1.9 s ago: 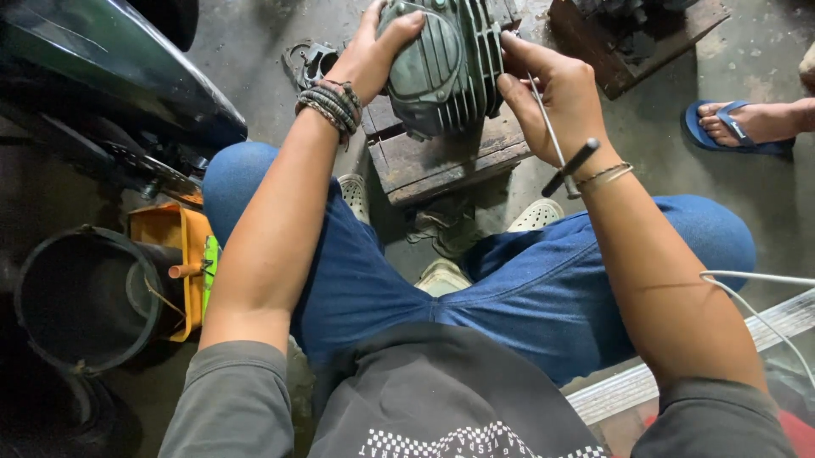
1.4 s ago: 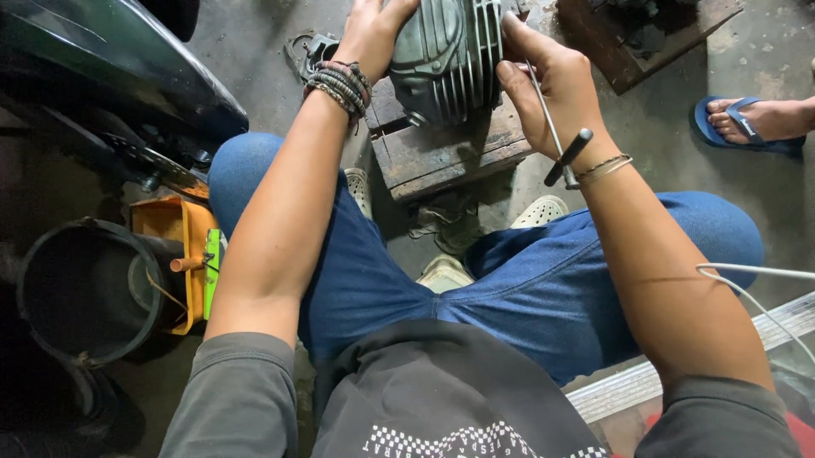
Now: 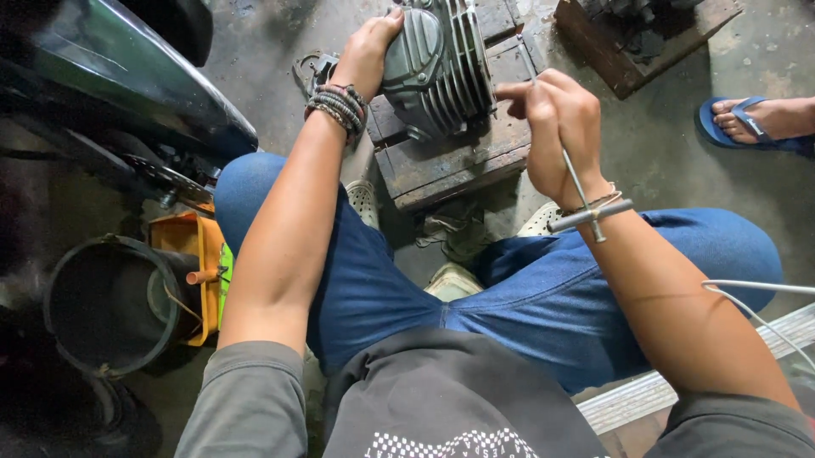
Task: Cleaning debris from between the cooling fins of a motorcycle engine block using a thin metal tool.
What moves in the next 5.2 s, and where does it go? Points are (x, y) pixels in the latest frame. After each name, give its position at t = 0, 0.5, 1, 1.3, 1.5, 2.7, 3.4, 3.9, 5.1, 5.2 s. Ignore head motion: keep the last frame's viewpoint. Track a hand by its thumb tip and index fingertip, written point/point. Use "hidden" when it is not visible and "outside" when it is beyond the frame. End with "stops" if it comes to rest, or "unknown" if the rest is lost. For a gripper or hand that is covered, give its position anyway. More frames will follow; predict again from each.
thin metal T-handle tool: (576, 183) (506, 180) (539, 166) (572, 154) (572, 136) (520, 182) (511, 176) (506, 176) (510, 183) (513, 181)
left hand: (396, 25)/(403, 16) (378, 18)/(386, 16) (386, 16)/(383, 15) (383, 24)/(382, 26) (393, 32)/(385, 41) (409, 43)/(390, 20) (408, 49)/(385, 24) (407, 51)/(384, 25) (402, 49)/(379, 20) (401, 50)/(379, 19)
right hand: (535, 86)/(496, 92) (470, 125)/(476, 140) (510, 101)/(504, 85) (531, 81)/(514, 41) (518, 87)/(495, 72) (482, 132)/(475, 125) (479, 134)/(476, 124) (471, 131)/(466, 124) (477, 141)/(467, 131) (481, 138)/(471, 129)

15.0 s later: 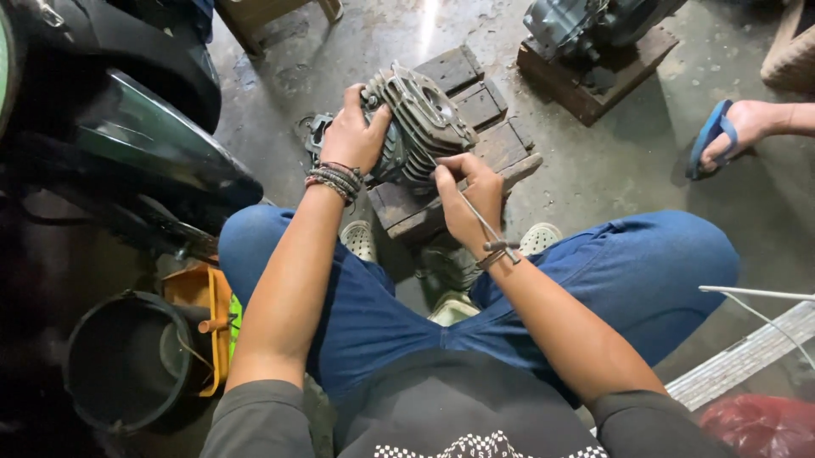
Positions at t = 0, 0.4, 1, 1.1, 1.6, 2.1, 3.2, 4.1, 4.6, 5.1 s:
right hand: (442, 172)/(440, 165) (445, 166)/(442, 170) (449, 169)/(446, 171) (450, 170)/(447, 171) (452, 170)/(449, 173) (450, 170)/(447, 173) (452, 170)/(450, 172) (444, 178)/(439, 181) (441, 175)/(436, 177) (436, 179)/(433, 183)

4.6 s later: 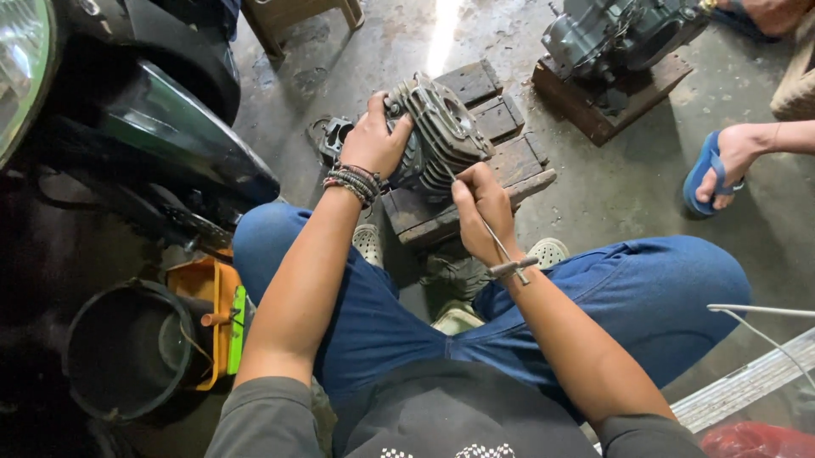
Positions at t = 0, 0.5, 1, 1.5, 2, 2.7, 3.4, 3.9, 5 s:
thin metal T-handle tool: (493, 234) (493, 234) (494, 229) (498, 225) (503, 223) (503, 221) (496, 227) (501, 227) (510, 218)
right hand: (460, 182)/(454, 185) (454, 186)/(451, 190) (463, 185)/(459, 189) (468, 182)/(462, 187) (468, 180)/(461, 188) (473, 177)/(472, 179) (463, 180)/(458, 184) (466, 180)/(459, 190) (472, 175)/(466, 185)

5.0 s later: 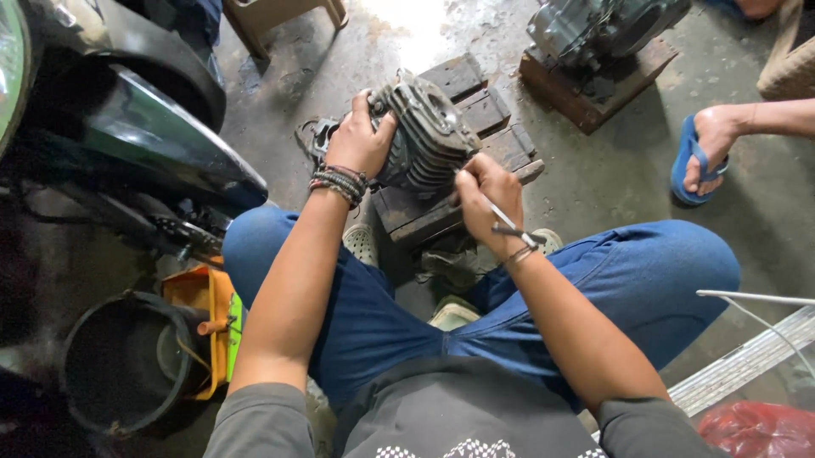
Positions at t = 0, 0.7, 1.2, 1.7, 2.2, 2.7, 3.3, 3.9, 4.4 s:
thin metal T-handle tool: (500, 215) (500, 217) (490, 223) (498, 222) (491, 224) (487, 225) (491, 221) (488, 220) (481, 219)

